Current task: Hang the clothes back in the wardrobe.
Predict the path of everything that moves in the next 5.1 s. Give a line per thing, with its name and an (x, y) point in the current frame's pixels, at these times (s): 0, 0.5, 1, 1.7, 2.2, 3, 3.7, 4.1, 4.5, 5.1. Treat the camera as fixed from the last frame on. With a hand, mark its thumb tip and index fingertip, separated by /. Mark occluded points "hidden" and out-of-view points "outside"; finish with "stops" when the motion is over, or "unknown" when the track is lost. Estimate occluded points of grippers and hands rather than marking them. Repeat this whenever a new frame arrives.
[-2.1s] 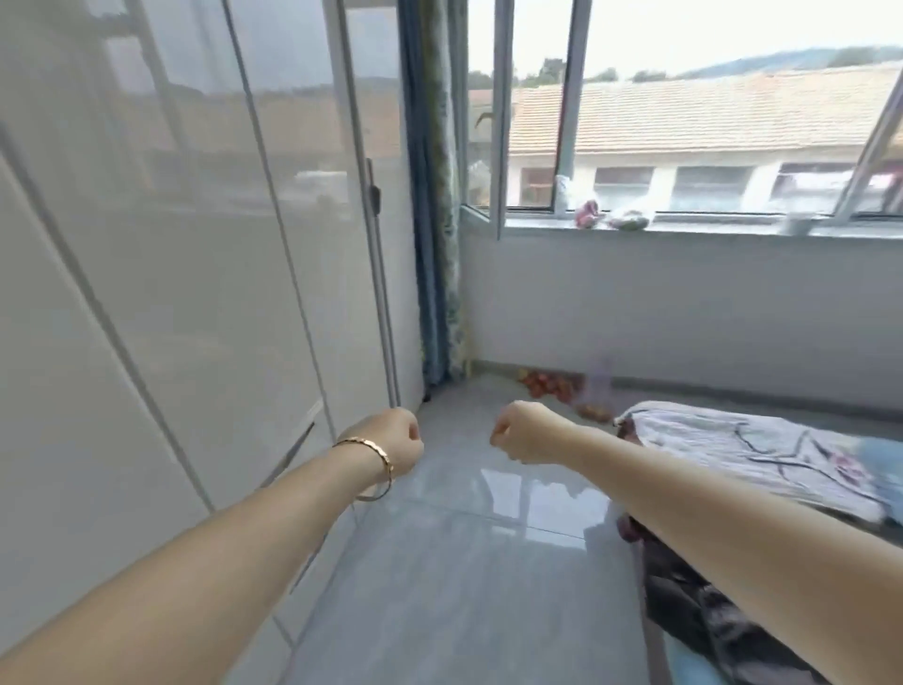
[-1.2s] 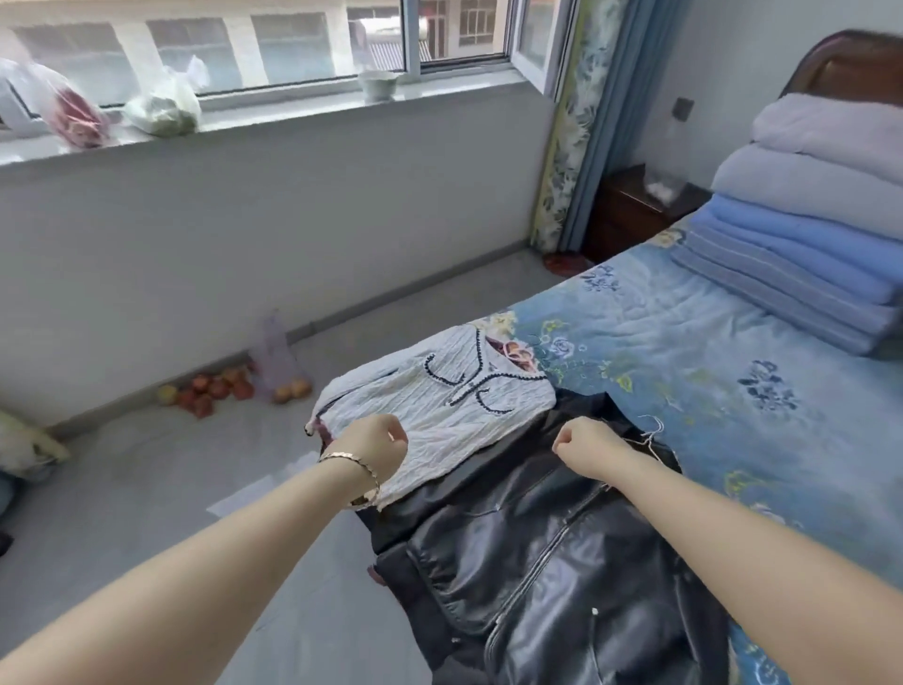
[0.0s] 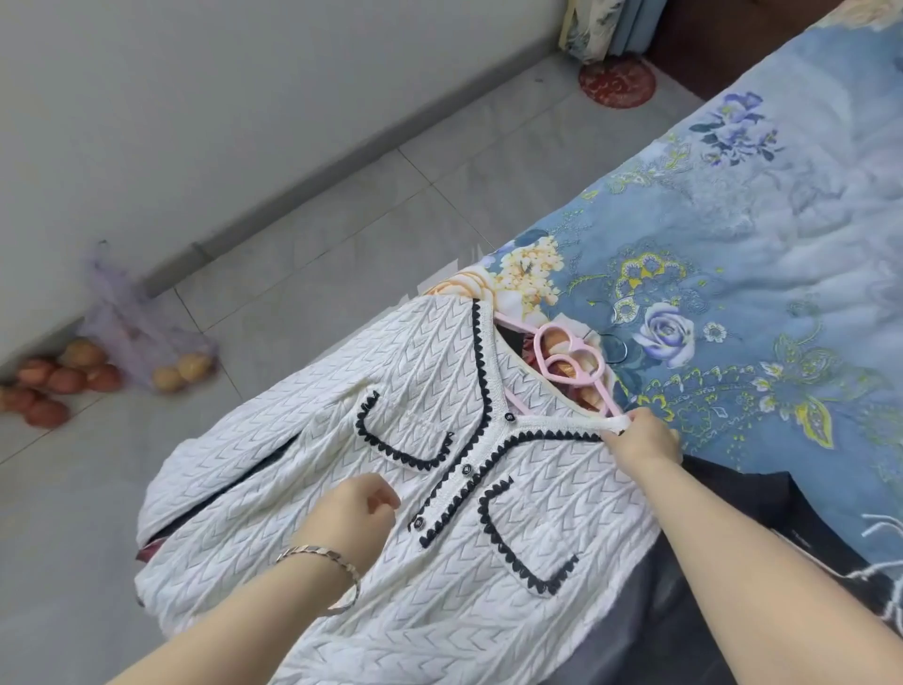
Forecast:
white knit cardigan with black trim on pink hanger: (423, 501) (398, 556) hidden hidden hidden hidden hidden hidden hidden hidden
left hand: (374, 504)/(401, 509) (293, 549)/(317, 560) unknown
right hand: (600, 427)/(623, 423) (571, 499)/(589, 512) unknown

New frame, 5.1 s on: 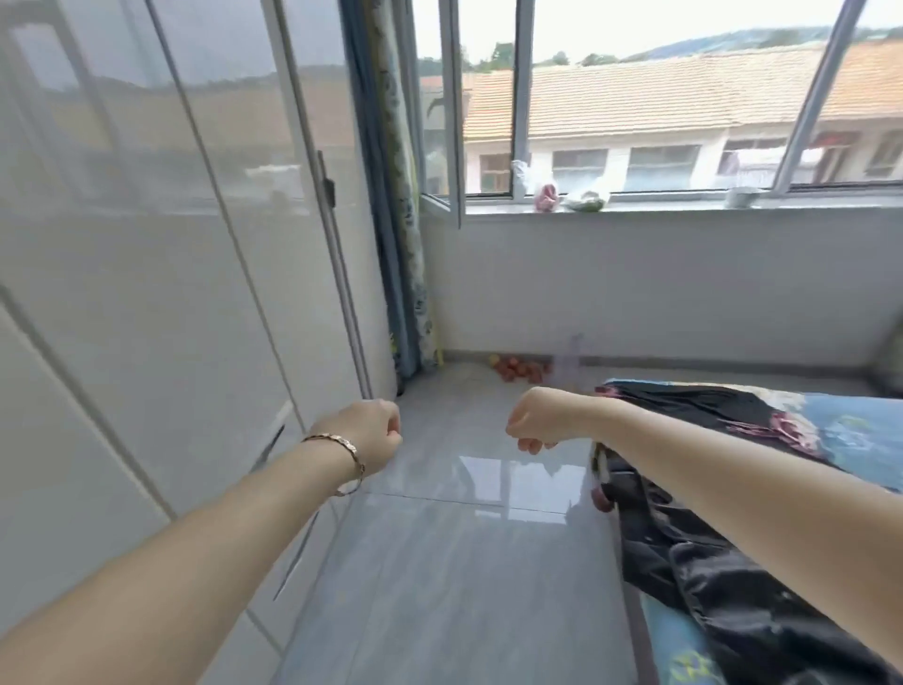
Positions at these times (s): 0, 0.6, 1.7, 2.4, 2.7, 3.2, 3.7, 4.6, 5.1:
black blouse with red collar on pink hanger: (705, 410) (705, 410) (723, 442) (724, 396) (698, 352) (602, 303) (469, 373) outside hidden
left hand: (386, 425)/(391, 430) (667, 373)/(668, 381) (760, 379)/(765, 386) (716, 362)/(725, 362) (665, 311)/(672, 312) (509, 295)/(513, 300) (346, 393)/(356, 401) unknown
right hand: (511, 428)/(509, 445) (821, 431)/(818, 442) (827, 447)/(843, 456) (788, 379)/(783, 372) (720, 307)/(714, 303) (583, 250)/(577, 252) (432, 307)/(423, 315) unknown

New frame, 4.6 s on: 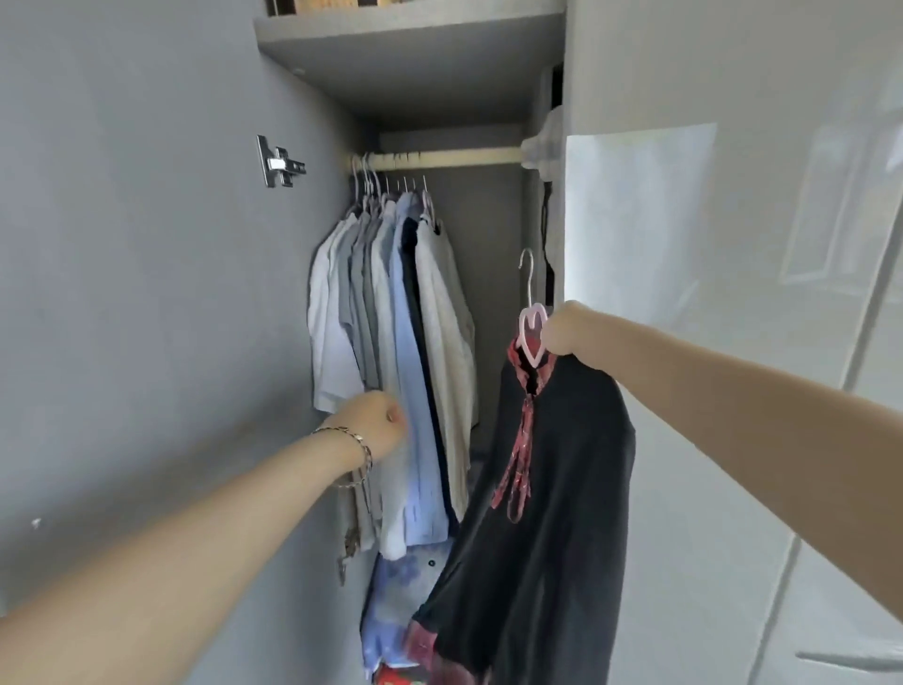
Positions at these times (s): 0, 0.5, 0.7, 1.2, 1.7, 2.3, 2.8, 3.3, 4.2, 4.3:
black blouse with red collar on pink hanger: (664, 435) (492, 322) (470, 308) (455, 341) stops
left hand: (395, 426)/(405, 437) (367, 278)/(380, 288) (367, 252)/(380, 262) (409, 284)/(417, 294) (806, 660)/(810, 675) unknown

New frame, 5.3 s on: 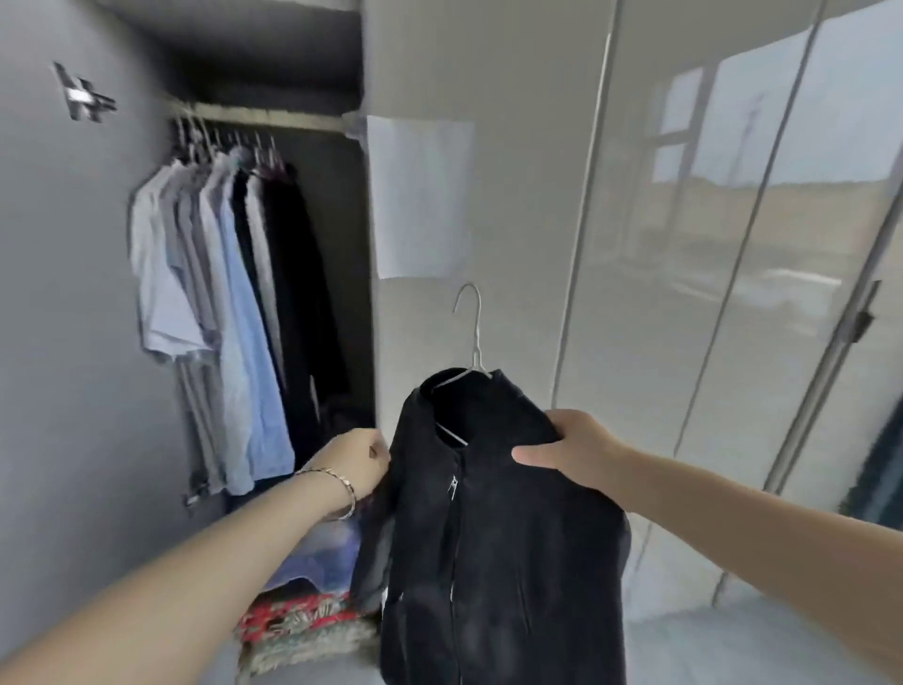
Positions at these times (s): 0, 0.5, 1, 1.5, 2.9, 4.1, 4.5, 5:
black leather jacket on white hanger: (501, 551) (371, 428) (328, 303) (313, 272) hidden hidden hidden hidden
left hand: (370, 454)/(384, 466) (196, 350)/(210, 367) (187, 208)/(196, 214) (191, 196)/(205, 203) outside unknown
right hand: (505, 452)/(510, 450) (321, 291)/(339, 291) (268, 153)/(280, 152) (261, 173)/(283, 180) outside unknown

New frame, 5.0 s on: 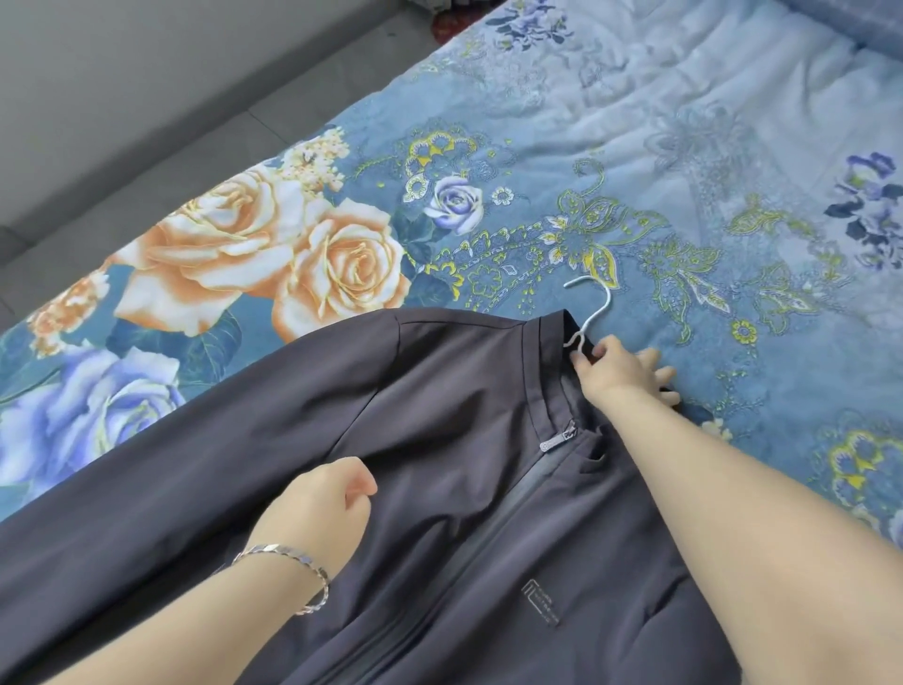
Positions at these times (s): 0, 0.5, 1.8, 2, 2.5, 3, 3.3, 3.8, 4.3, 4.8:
dark zip jacket on white hanger: (451, 537) (432, 559) hidden hidden hidden hidden hidden hidden hidden hidden
left hand: (354, 486)/(377, 486) (228, 574)/(253, 586) unknown
right hand: (576, 348)/(594, 359) (647, 316)/(659, 354) unknown

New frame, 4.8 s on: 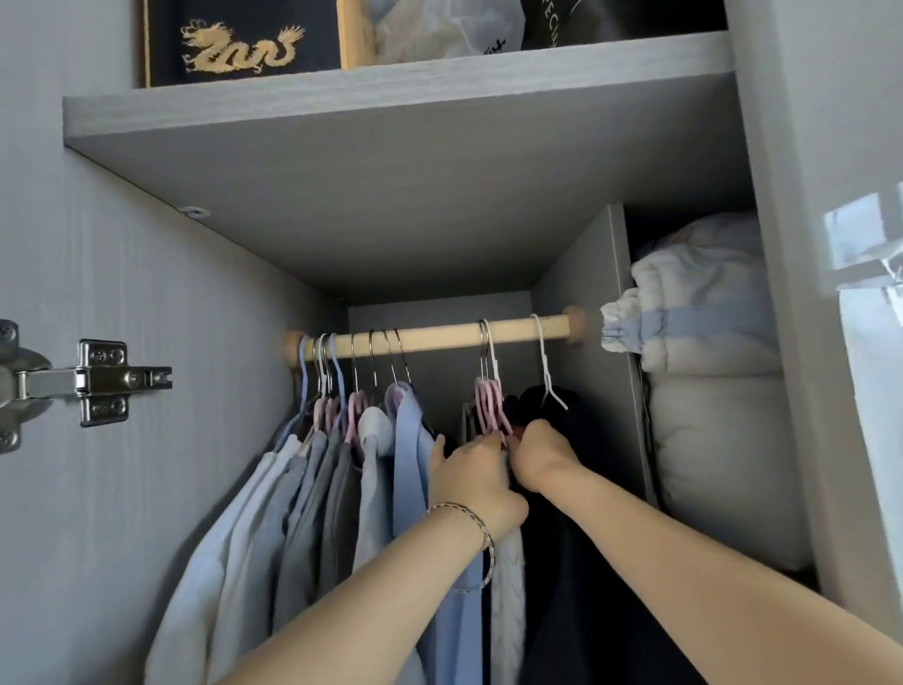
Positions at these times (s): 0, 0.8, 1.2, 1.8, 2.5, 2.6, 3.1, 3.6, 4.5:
white knit cardigan with black trim on pink hanger: (506, 579) (490, 568) stops
black blouse with red collar on pink hanger: (531, 565) (569, 435) stops
black leather jacket on white hanger: (562, 593) (564, 579) (564, 516) stops
light blue shirt on hanger: (437, 565) (423, 579) (466, 577) (445, 559) (492, 467) stops
black top on hanger: (392, 581) (392, 581) (508, 576) (501, 585) (469, 473) stops
off-white collared shirt on hanger: (372, 501) (372, 501) (372, 501) (379, 601) (443, 557) stops
olive grey shirt on pink hanger: (339, 523) (339, 523) (339, 523) (339, 523) (373, 535) (369, 535) (463, 570) (445, 499) (445, 499)
grey shirt on blue hanger: (305, 537) (305, 537) (305, 537) (305, 537) (326, 604) (313, 605) (389, 605) (435, 605) (435, 605)
lavender grey top on hanger: (274, 544) (274, 544) (274, 544) (274, 544) (274, 544) (274, 544) (274, 544) (310, 634) (437, 567)
white short-sleeved shirt on hanger: (246, 558) (246, 558) (246, 558) (246, 558) (246, 558) (246, 558) (246, 558) outside (325, 648)
left hand: (495, 488)/(499, 447) (436, 480)/(432, 424) (494, 447)/(491, 427) (367, 464)/(374, 445) (336, 441)/(336, 433) (312, 445)/(319, 436) (404, 477)/(393, 455) (311, 483)/(311, 452) (349, 486)/(353, 473)
right hand: (507, 439)/(522, 441) (536, 418)/(542, 447) (478, 417)/(479, 399) (439, 416)/(459, 404) (333, 427)/(340, 451) (326, 437)/(332, 457) (439, 437)/(444, 456) (302, 435)/(317, 457) (411, 425)/(402, 417)

